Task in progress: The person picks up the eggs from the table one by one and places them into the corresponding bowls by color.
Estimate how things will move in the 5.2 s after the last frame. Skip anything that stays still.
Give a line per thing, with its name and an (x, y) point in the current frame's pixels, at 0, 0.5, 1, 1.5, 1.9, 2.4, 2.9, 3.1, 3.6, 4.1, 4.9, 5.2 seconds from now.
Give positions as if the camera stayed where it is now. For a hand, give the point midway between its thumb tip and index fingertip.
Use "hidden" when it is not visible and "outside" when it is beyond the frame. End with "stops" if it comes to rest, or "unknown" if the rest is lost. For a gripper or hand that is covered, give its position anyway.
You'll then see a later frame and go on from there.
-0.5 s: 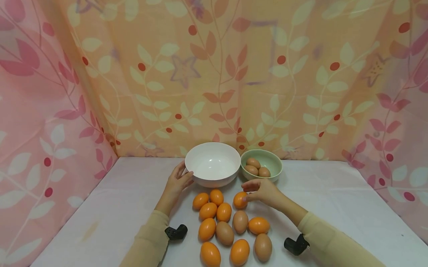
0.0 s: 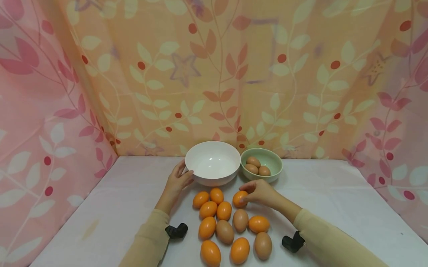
orange egg: (241, 199) (241, 199) (240, 189) (225, 170) (219, 164) (213, 162) (212, 167) (212, 169) stops
right hand: (239, 197) (239, 199) (237, 188) (223, 169) (217, 163) (211, 161) (210, 166) (210, 169) (211, 172) (212, 167) (242, 180) (252, 192)

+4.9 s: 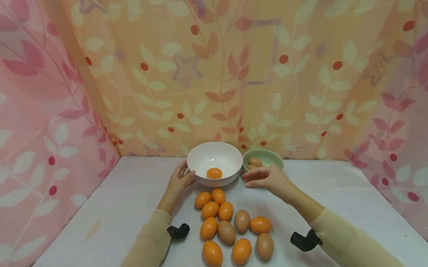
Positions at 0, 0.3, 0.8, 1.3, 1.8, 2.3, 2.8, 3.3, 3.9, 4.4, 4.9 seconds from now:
orange egg: (261, 225) (261, 225) (261, 225) (261, 225) (260, 225) (260, 226) (260, 223) (248, 188) (234, 164) (226, 156) (223, 156)
right hand: (244, 181) (253, 193) (257, 211) (258, 218) (257, 222) (257, 224) (257, 220) (245, 186) (232, 161) (224, 153) (221, 153)

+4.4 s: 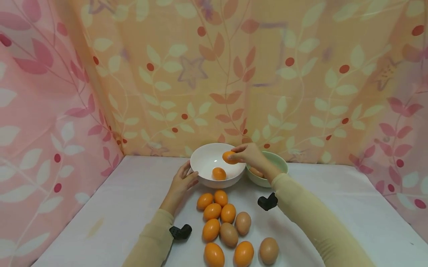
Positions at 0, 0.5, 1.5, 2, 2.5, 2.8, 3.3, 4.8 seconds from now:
orange egg: (230, 157) (227, 157) (221, 164) (221, 167) (222, 169) (224, 170) (224, 167) (224, 167)
right hand: (228, 154) (225, 155) (218, 162) (218, 166) (219, 168) (220, 165) (245, 176) (274, 244)

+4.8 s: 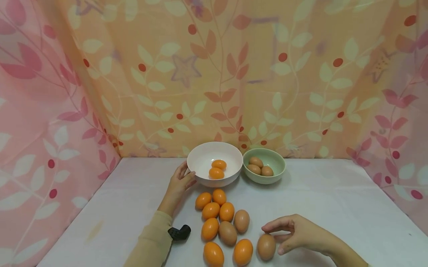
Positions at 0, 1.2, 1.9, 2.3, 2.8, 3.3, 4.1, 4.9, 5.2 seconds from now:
brown egg: (266, 247) (267, 250) (267, 248) (271, 222) (269, 197) (266, 177) (259, 162) (255, 159) (255, 159)
right hand: (272, 241) (269, 250) (268, 247) (273, 222) (270, 195) (268, 175) (261, 161) (256, 156) (254, 156)

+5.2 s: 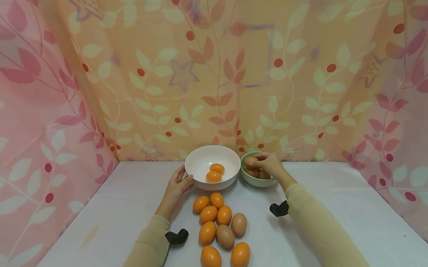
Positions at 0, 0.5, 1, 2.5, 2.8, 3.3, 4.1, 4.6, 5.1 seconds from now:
right hand: (252, 160) (251, 159) (249, 160) (252, 171) (251, 182) (246, 198) (241, 215) (239, 220) (237, 220)

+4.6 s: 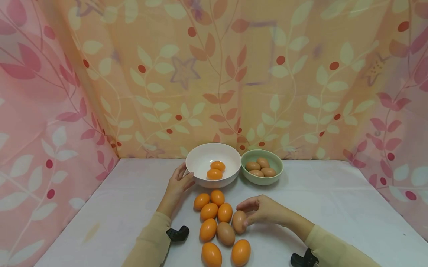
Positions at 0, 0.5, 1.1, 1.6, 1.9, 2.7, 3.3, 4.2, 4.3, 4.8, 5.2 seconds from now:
brown egg: (239, 222) (239, 222) (241, 224) (242, 224) (242, 224) (246, 191) (252, 174) (254, 165) stops
right hand: (239, 217) (238, 218) (240, 222) (240, 223) (240, 223) (245, 190) (251, 171) (254, 162) stops

